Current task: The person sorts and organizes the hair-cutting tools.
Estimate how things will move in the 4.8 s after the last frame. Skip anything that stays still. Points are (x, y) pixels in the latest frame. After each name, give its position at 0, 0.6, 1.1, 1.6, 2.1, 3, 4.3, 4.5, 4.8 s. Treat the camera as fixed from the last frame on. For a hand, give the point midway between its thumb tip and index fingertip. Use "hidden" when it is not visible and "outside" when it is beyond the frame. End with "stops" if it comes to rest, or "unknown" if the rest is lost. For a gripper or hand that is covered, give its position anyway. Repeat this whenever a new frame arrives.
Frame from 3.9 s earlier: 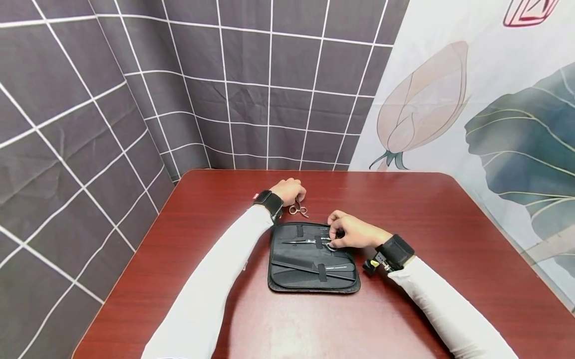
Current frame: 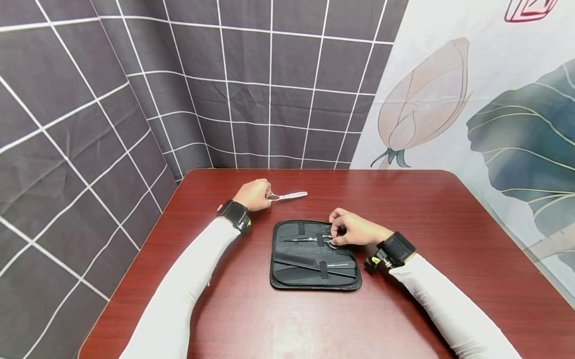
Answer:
silver thinning scissors: (286, 196) (277, 211) (271, 218) (269, 226) (268, 227) (273, 228) (281, 228) stops
left hand: (270, 200) (259, 212) (252, 217) (248, 222) (247, 226) (253, 228) (262, 229) stops

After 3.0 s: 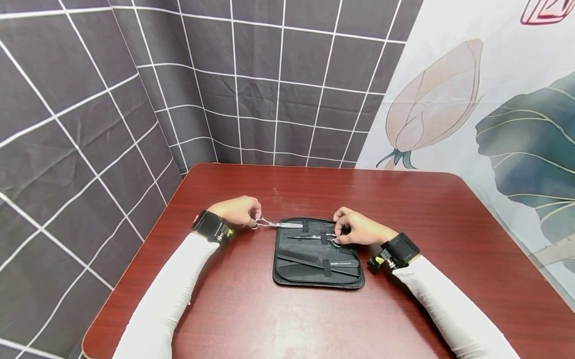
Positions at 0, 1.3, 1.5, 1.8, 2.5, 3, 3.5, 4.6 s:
silver thinning scissors: (278, 224) (285, 225) (286, 225) (287, 225) (290, 225) (292, 226) (296, 226) (298, 227)
left hand: (257, 224) (266, 225) (267, 225) (270, 225) (273, 225) (275, 226) (277, 226) (282, 226)

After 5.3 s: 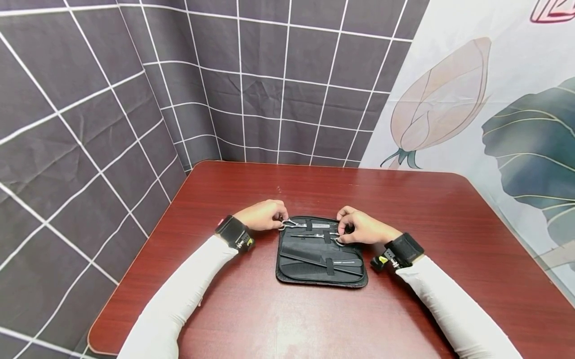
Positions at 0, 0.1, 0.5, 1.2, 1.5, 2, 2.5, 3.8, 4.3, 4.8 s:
left hand: (286, 225) (287, 225) (288, 225) (290, 224) (291, 224) (292, 224) (294, 225) (300, 226) stops

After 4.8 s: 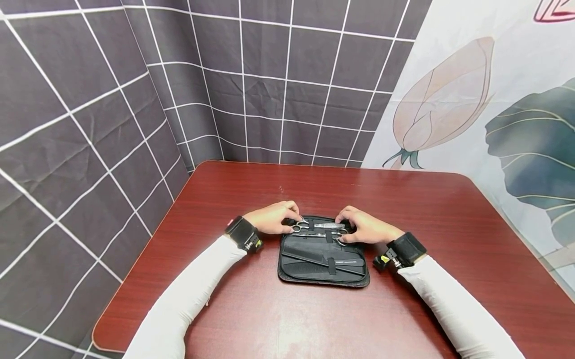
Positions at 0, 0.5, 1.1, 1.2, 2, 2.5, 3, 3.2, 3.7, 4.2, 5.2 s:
left hand: (302, 227) (300, 227) (298, 227) (297, 227) (297, 227) (297, 226) (295, 215) (294, 215) (293, 219) (294, 219) (292, 212)
right hand: (343, 233) (342, 233) (342, 233) (342, 233) (342, 232) (342, 232) (352, 220) (354, 220) (355, 218) (356, 221) (356, 213)

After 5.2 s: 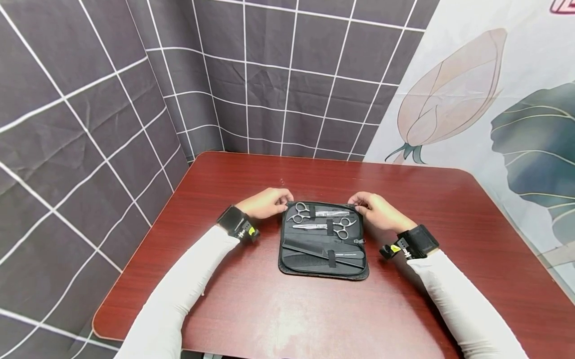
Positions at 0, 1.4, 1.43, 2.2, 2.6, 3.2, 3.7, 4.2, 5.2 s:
silver thinning scissors: (319, 213) (319, 199) (319, 199) (318, 200) (319, 204) hidden hidden hidden hidden
black zippered tool case: (323, 241) (321, 217) (321, 217) (319, 215) (319, 217) (319, 219) stops
left hand: (293, 205) (290, 190) (290, 190) (289, 191) (288, 196) (289, 208) (293, 220) (293, 225) (294, 226)
right hand: (358, 208) (360, 194) (360, 193) (359, 195) (360, 201) (358, 213) (357, 223) (357, 229) (359, 221)

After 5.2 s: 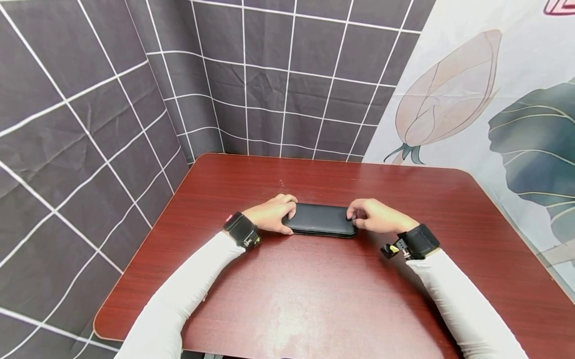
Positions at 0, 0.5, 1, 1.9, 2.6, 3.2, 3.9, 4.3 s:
right hand: (358, 221) (363, 214) (364, 216) (365, 216) (368, 217) (370, 218) (373, 220) (374, 221)

